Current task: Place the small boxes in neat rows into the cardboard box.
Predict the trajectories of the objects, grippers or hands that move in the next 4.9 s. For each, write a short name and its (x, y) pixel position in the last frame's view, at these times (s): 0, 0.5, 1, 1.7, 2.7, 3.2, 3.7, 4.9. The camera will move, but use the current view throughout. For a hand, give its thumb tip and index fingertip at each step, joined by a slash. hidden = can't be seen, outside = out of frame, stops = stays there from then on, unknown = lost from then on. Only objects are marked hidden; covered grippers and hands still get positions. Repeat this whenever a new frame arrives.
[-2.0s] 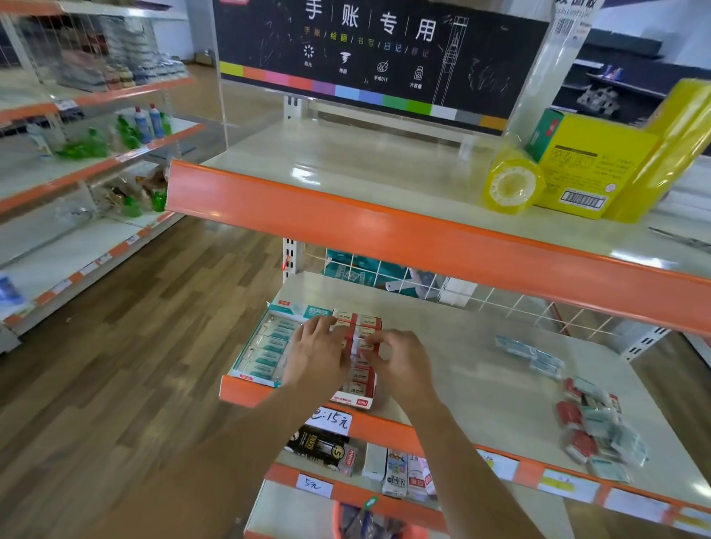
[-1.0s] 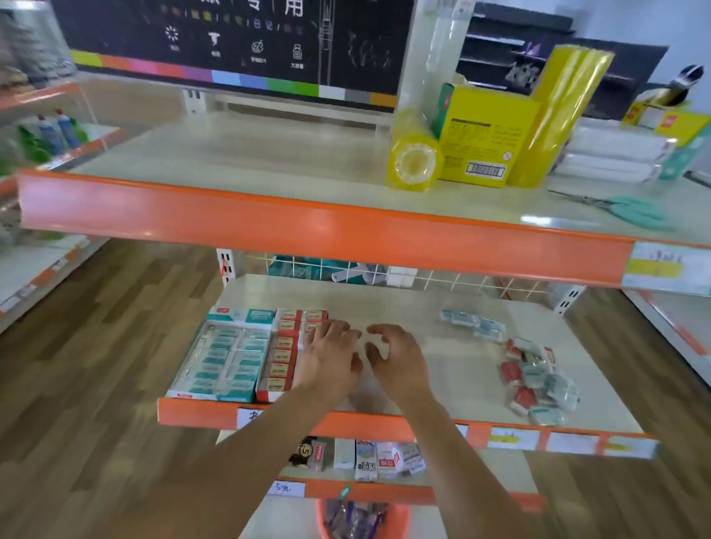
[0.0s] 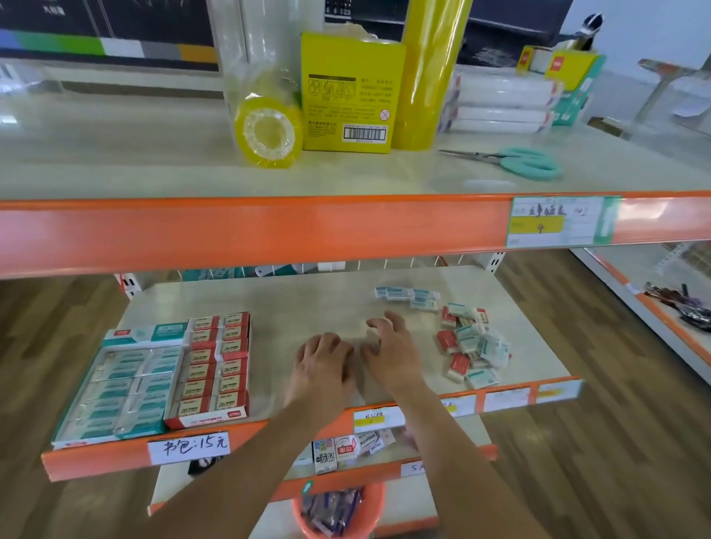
teal and white eraser box: (399, 296) (398, 296) (379, 315) (348, 347) (344, 354) (344, 356) (341, 357) (174, 372)
teal and white eraser box: (423, 304) (423, 304) (423, 304) (381, 343) (384, 347) (379, 354) (376, 354) (239, 352)
left hand: (349, 364)/(350, 358) (345, 363)/(348, 358) (342, 370)/(344, 346) (341, 366)/(338, 344) (324, 368)/(334, 339) (335, 362)/(339, 342) (335, 362)/(337, 333) (174, 371)/(182, 342)
right hand: (367, 346)/(369, 323) (365, 319)/(374, 317) (361, 359)/(356, 352) (367, 354)/(367, 335) (391, 357)/(383, 332) (371, 358)/(375, 335) (365, 358)/(368, 334) (224, 364)/(226, 333)

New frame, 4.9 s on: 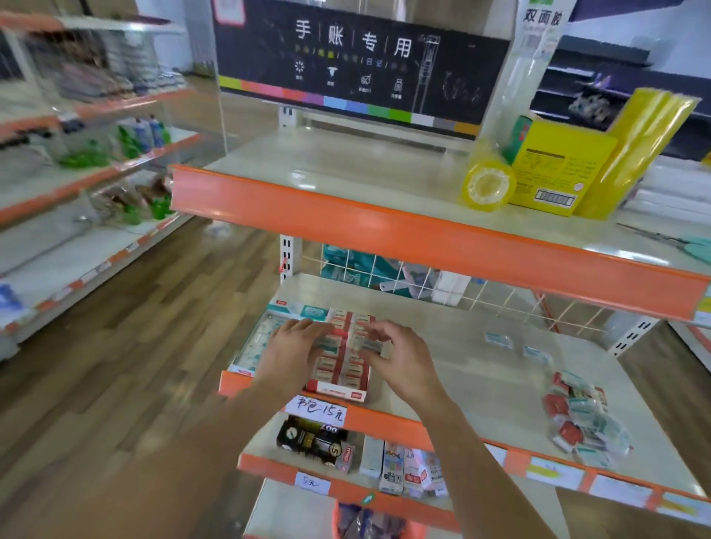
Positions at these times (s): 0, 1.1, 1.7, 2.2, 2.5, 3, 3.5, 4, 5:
teal and white eraser box: (325, 343) (259, 362) (260, 364) (261, 364) (262, 363) (258, 362) stops
teal and white eraser box: (371, 346) (290, 364) (292, 369) (295, 368) (295, 369) (288, 369) stops
left hand: (322, 343)/(332, 323) (240, 360)/(267, 346) (245, 363)/(268, 349) (241, 358)/(266, 348) (242, 359)/(265, 346) (266, 349)/(286, 327) (363, 360)/(376, 351) (433, 378)/(444, 371) (503, 390)/(508, 374)
right hand: (360, 351)/(365, 327) (281, 371)/(277, 360) (279, 371)/(278, 363) (283, 365)/(278, 357) (284, 366)/(280, 359) (315, 348)/(311, 340) (386, 366)/(382, 353) (452, 387)/(450, 370) (512, 386)/(523, 358)

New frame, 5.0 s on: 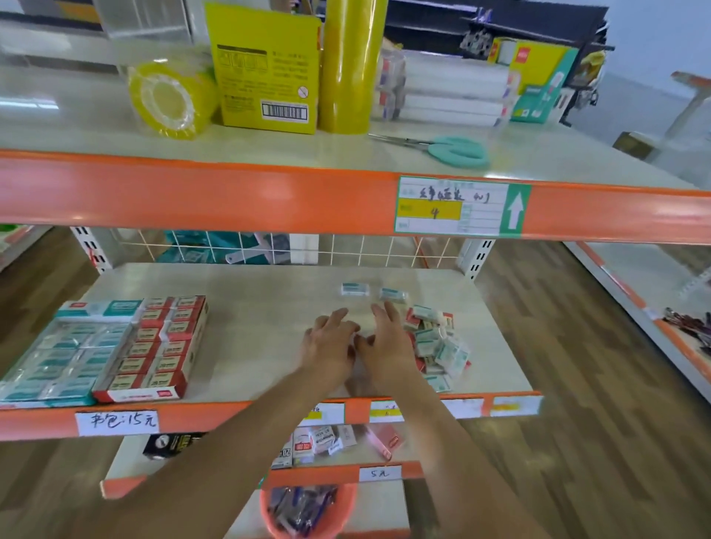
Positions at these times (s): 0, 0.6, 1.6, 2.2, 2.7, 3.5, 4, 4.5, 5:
teal and white eraser box: (354, 289) (352, 297) (306, 345) (311, 356) (310, 352) (301, 356) (293, 355) (275, 344) (177, 326)
teal and white eraser box: (393, 295) (382, 295) (349, 344) (339, 350) (345, 347) (342, 359) (338, 358) (325, 350) (235, 325)
left hand: (352, 341)/(359, 323) (352, 323)/(350, 317) (319, 354)/(303, 322) (298, 358)/(306, 338) (299, 357)/(302, 331) (283, 364)/(284, 335) (272, 360)/(287, 328) (266, 343)/(277, 311) (161, 331)/(168, 314)
right hand: (361, 335)/(374, 303) (362, 326)/(367, 307) (328, 355)/(347, 328) (352, 347)/(342, 340) (350, 352)/(347, 321) (333, 369)/(335, 334) (327, 370)/(329, 337) (312, 359)/(317, 330) (218, 337)/(225, 315)

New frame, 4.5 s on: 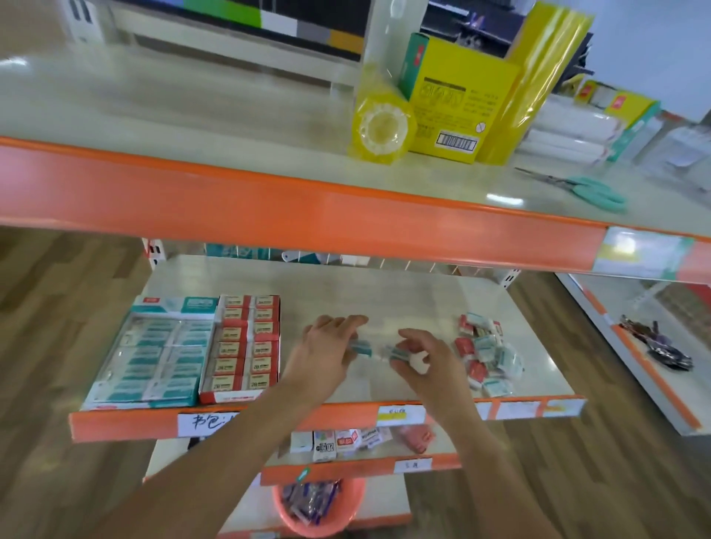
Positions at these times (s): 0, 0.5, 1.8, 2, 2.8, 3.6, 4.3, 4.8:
teal and white eraser box: (360, 348) (270, 329) (155, 326) (156, 328) (166, 329) (154, 326) stops
teal and white eraser box: (399, 355) (320, 328) (201, 320) (200, 320) (198, 329) stops
left hand: (353, 347)/(364, 317) (259, 334)/(266, 317) (145, 325)/(160, 314) (144, 325)/(162, 314) (154, 329)/(172, 309) (282, 325)/(292, 314) (395, 350)/(402, 337) (443, 371)/(455, 347)
right hand: (394, 364)/(400, 336) (313, 341)/(320, 320) (183, 325)/(186, 314) (183, 326)/(185, 318) (181, 324)/(182, 321) (300, 324)/(297, 304) (412, 358)/(415, 334) (462, 379)/(468, 356)

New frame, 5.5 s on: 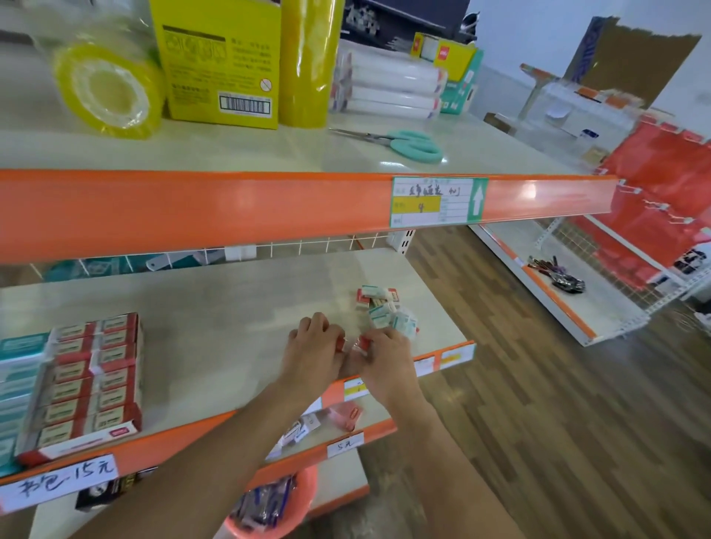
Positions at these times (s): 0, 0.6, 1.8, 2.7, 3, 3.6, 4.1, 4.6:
red and cream eraser box: (339, 343) (306, 354) (293, 347) (167, 360) (81, 371) (58, 370) (67, 371) (68, 370)
red and cream eraser box: (362, 346) (337, 358) (338, 348) (222, 341) (165, 349) (108, 370) (114, 374) (116, 372)
left hand: (343, 353)/(338, 343) (314, 361)/(313, 342) (291, 356)/(285, 331) (154, 371)/(151, 344) (90, 375)/(86, 344) (43, 376)/(48, 358) (53, 381)/(56, 367) (54, 379)/(61, 364)
right hand: (358, 353)/(359, 344) (336, 345)/(337, 341) (339, 357)/(336, 333) (204, 352)/(215, 336) (150, 361)/(157, 348) (89, 384)/(95, 363) (94, 387)/(97, 372) (96, 384)/(101, 368)

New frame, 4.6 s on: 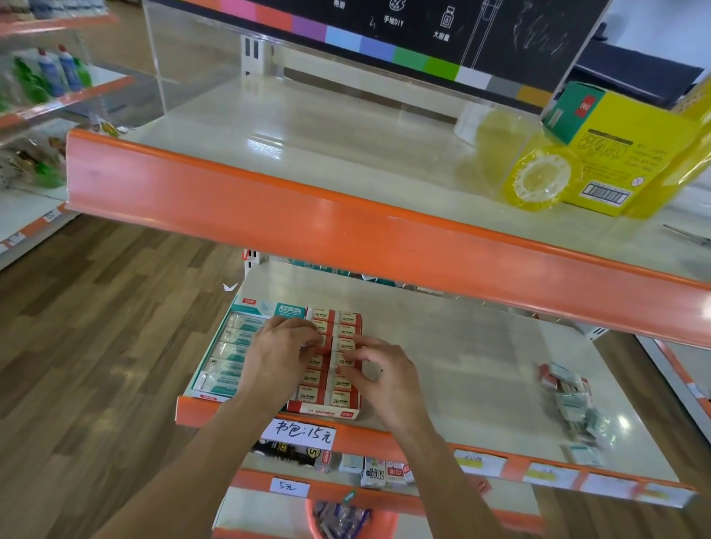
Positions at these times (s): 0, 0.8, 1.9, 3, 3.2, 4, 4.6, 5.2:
teal and white eraser box: hidden hidden (588, 411) (569, 420) (537, 419) (488, 422) (490, 414) (487, 421)
teal and white eraser box: (600, 427) (600, 427) (600, 427) (591, 442) (584, 441) (538, 431) (527, 430) (524, 429)
left hand: (314, 349)/(322, 339) (386, 365)/(396, 355) (541, 439)/(543, 423) (552, 432)/(565, 409) (526, 432)/(542, 395) (495, 440)/(492, 396) (467, 418)/(484, 408) (476, 423)/(485, 399)
right hand: (339, 366)/(342, 353) (411, 373)/(414, 359) (565, 443)/(581, 420) (592, 449)/(596, 423) (579, 449)/(586, 426) (528, 424)/(531, 413) (523, 437)/(529, 411) (517, 435)/(520, 404)

